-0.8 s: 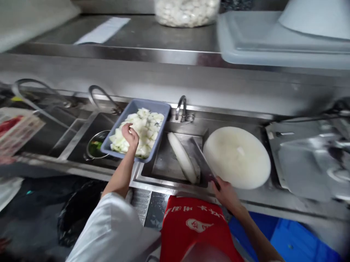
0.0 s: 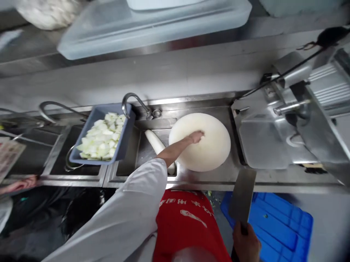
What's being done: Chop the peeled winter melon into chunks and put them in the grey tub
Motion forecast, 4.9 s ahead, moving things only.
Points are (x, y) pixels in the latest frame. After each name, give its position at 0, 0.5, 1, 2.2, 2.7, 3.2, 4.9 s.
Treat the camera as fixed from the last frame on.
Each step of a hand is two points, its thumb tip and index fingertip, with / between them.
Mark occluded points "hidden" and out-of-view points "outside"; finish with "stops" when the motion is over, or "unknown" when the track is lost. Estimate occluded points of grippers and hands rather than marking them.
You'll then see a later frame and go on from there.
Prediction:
steel cleaver: (242, 199) (214, 146) (213, 143) (219, 144) (210, 143) (205, 137) (205, 137)
long peeled winter melon slab: (159, 148) (159, 148) hidden (167, 157) (153, 178) (145, 184) (152, 145)
left hand: (201, 137)/(205, 136) (119, 138)/(107, 132) unknown
right hand: (237, 221)/(237, 226) (218, 163)/(220, 157) (210, 160)/(213, 154) (211, 159)/(218, 154) (210, 158)/(213, 152) (201, 147)/(200, 145) unknown

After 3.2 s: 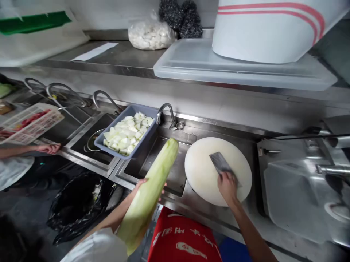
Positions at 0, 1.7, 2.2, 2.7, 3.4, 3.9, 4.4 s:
long peeled winter melon slab: (150, 193) (164, 152) (150, 139) (138, 127) (133, 147) (154, 161) (158, 165)
left hand: (146, 180)/(161, 180) (155, 152)/(165, 145) unknown

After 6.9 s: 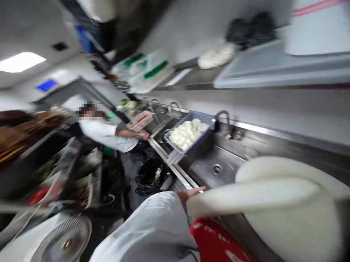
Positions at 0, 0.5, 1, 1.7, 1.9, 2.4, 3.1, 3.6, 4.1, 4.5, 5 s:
steel cleaver: hidden hidden hidden (320, 218) (322, 219) (323, 213) (324, 210) (323, 205) (322, 198) (325, 201) (318, 197)

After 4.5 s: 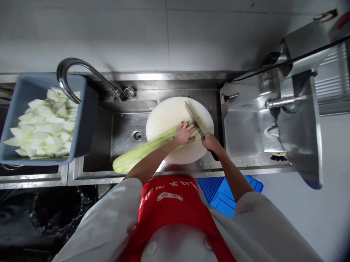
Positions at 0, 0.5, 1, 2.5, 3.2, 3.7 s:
steel cleaver: (195, 121) (193, 121) (196, 133) (190, 148) (219, 156) (202, 148)
long peeled winter melon slab: (150, 149) (155, 148) (160, 138) (167, 134) stops
winter melon end trimmings: (199, 122) (199, 122) (212, 133) (204, 149) (202, 139) (208, 139)
left hand: (195, 138)/(197, 129) (184, 147)/(188, 128) (180, 116)/(173, 101) (206, 162)/(211, 151) (202, 135)/(205, 132) (207, 139)/(202, 127)
right hand: (202, 138)/(203, 142) (200, 138)/(200, 140) (208, 154)/(213, 146) (202, 170)/(204, 162) (220, 169)/(218, 176) (199, 159)/(201, 165)

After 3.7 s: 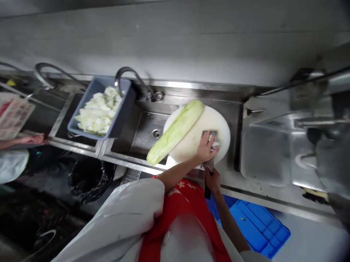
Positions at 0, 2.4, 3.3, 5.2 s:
steel cleaver: (208, 154) (202, 155) (209, 146) (218, 145)
long peeled winter melon slab: (176, 132) (168, 139) (180, 136) (174, 136)
left hand: (215, 147)/(212, 134) (155, 167)/(159, 165) (145, 153)/(142, 158) (174, 114)/(171, 118)
right hand: (204, 165)/(204, 172) (207, 170)/(207, 175) (214, 164)/(215, 168) (221, 163)/(220, 163)

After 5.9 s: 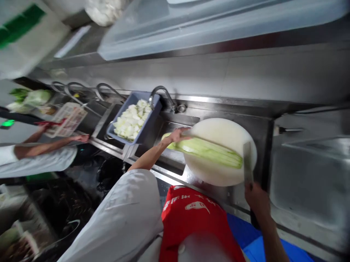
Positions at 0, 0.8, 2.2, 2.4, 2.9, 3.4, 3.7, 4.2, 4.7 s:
steel cleaver: (248, 166) (241, 155) (237, 149) (235, 148) (234, 146) (233, 147) (233, 147) (233, 152) (232, 150)
long peeled winter melon slab: (195, 152) (192, 157) (191, 156) (189, 156) stops
right hand: (248, 184)/(248, 187) (244, 177)/(246, 175) (242, 172)/(242, 170) (242, 170)/(242, 169) (239, 168)/(240, 167) (237, 168)/(238, 167) (236, 170)/(237, 169) (236, 172)/(238, 172) (237, 173)/(238, 173)

